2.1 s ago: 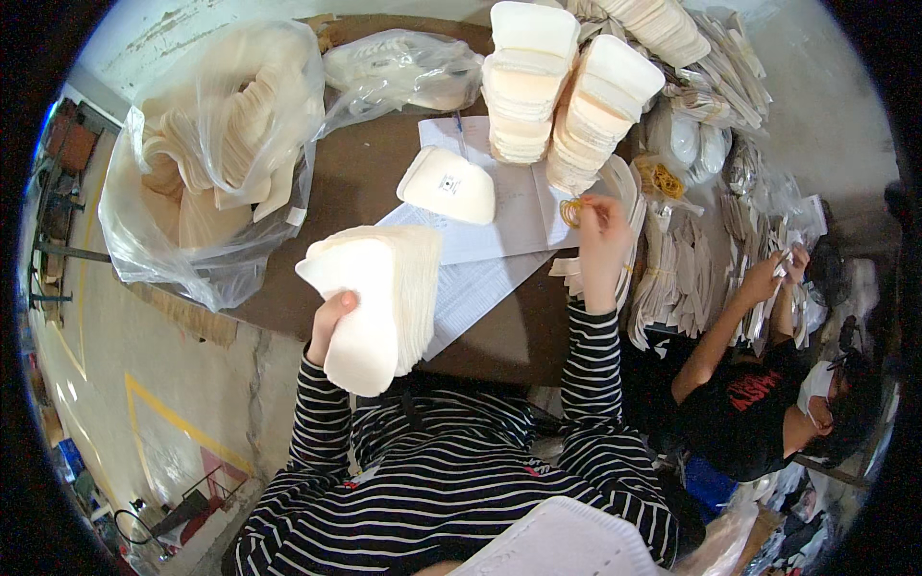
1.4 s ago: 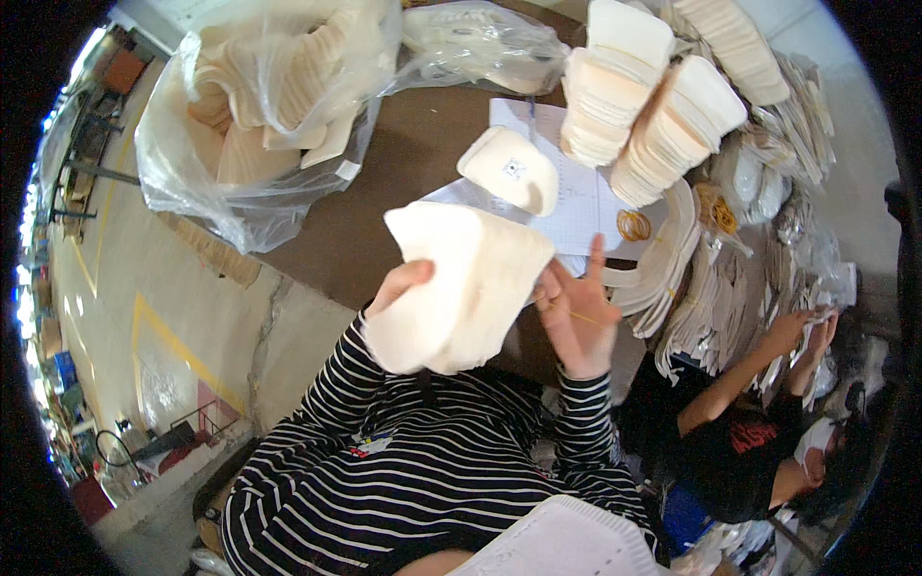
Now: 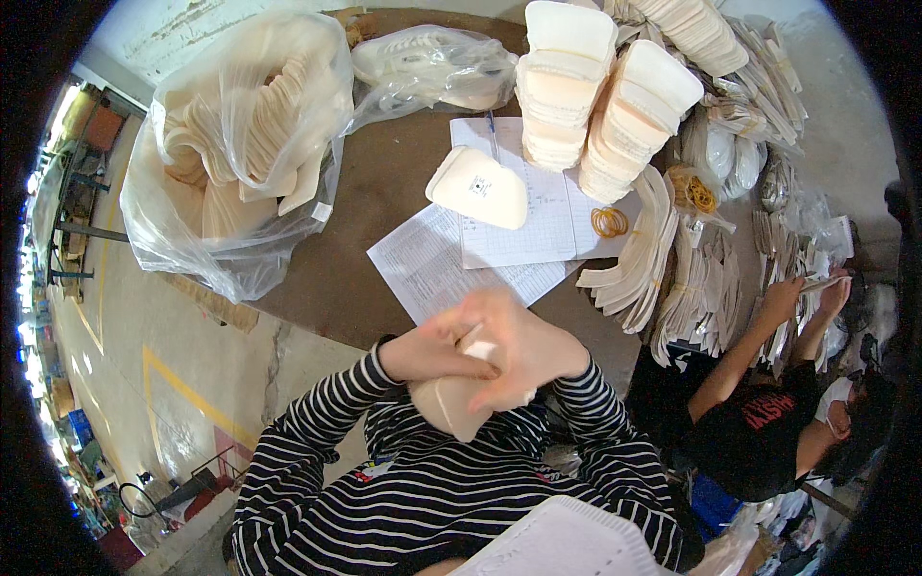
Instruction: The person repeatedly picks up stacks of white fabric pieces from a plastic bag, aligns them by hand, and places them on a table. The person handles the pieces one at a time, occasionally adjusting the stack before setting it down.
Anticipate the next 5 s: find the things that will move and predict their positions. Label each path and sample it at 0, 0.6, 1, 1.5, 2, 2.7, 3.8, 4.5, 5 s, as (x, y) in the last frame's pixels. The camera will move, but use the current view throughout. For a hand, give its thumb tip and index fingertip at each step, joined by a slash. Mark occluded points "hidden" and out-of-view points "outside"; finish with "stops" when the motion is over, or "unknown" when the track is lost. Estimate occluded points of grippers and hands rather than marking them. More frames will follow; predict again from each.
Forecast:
stack of plain cream fabric pieces: (458, 392) (501, 292) (760, 133) (624, 46) stops
stack of labelled cream fabric pieces: hidden hidden hidden hidden hidden hidden (248, 189) (158, 171) (462, 278)
yellow rubber band: hidden (489, 298) (749, 74) (681, 55) (617, 45) stops
left hand: (488, 371)/(487, 343) (477, 321)/(467, 251) (410, 302)/(430, 276) (401, 316)/(418, 302) (244, 210)/(231, 193) (263, 182)/(223, 155) (258, 196)/(237, 189) (164, 188)/(144, 177) (447, 306)/(420, 246)
right hand: (472, 400)/(440, 332) (495, 295)/(549, 235) (783, 140)/(764, 107) (638, 28)/(630, 30) (704, 199)/(703, 162) (569, 295)/(561, 276) (504, 350)/(489, 331) (504, 365)/(491, 338) (460, 294)/(474, 250)

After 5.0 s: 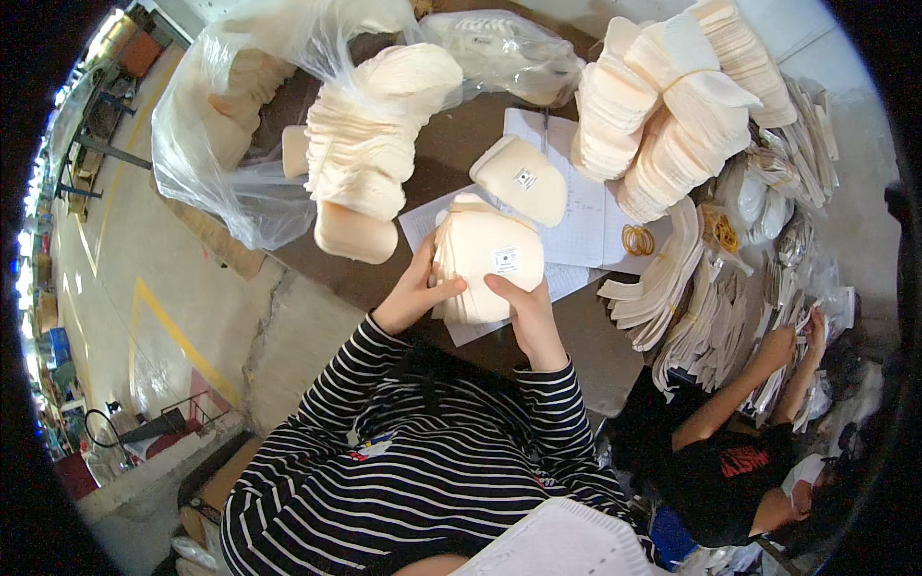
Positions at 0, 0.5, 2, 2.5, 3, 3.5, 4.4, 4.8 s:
stack of labelled cream fabric pieces: (487, 262) (485, 253) (476, 266) (492, 225) (489, 281) (496, 296) (495, 296) (492, 282)
yellow rubber band: (468, 210) (514, 256) (614, 231) stops
left hand: (469, 286)/(449, 223) (461, 301)/(472, 223) (472, 288)/(469, 260) (465, 269)/(438, 210) (466, 293)/(452, 247) (473, 319)/(471, 274) (466, 316)/(457, 287) (478, 306)/(458, 246)
right hand: (484, 278)/(502, 237) (518, 276)/(549, 238) (516, 301)/(542, 249) (513, 290)/(549, 229) (504, 306)/(539, 256) (505, 323)/(544, 273) (518, 316)/(541, 271) (498, 320)/(528, 262)

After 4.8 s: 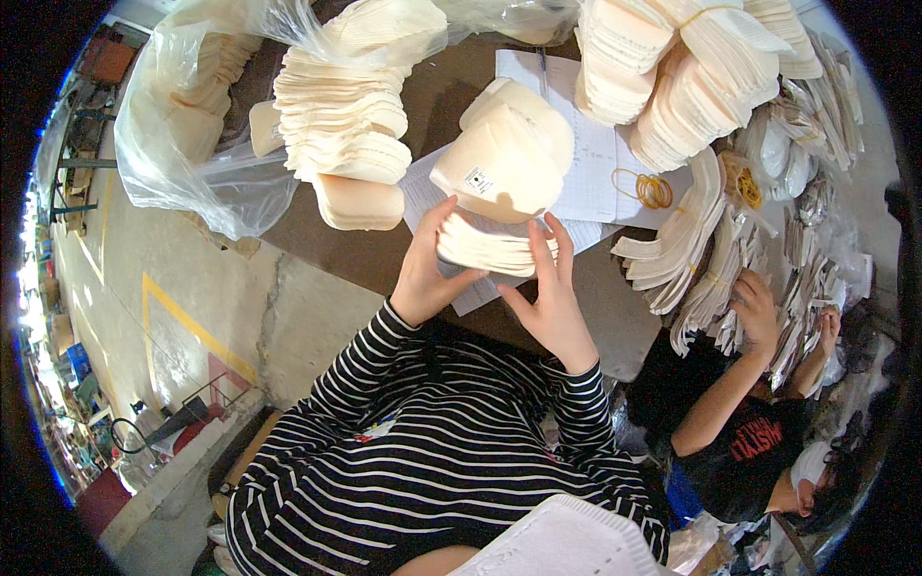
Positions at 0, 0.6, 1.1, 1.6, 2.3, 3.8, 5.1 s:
left hand: (483, 270)/(455, 207) (470, 285)/(446, 200) (473, 267)/(446, 225) (478, 269)/(450, 209) (466, 265)/(449, 209) (468, 245)/(453, 220) (460, 278)/(450, 232)
right hand: (504, 286)/(533, 221) (423, 307)/(453, 218) (508, 276)/(530, 225) (496, 280)/(531, 235) (522, 275)/(555, 239) (534, 276)/(551, 247) (520, 292)/(551, 254)

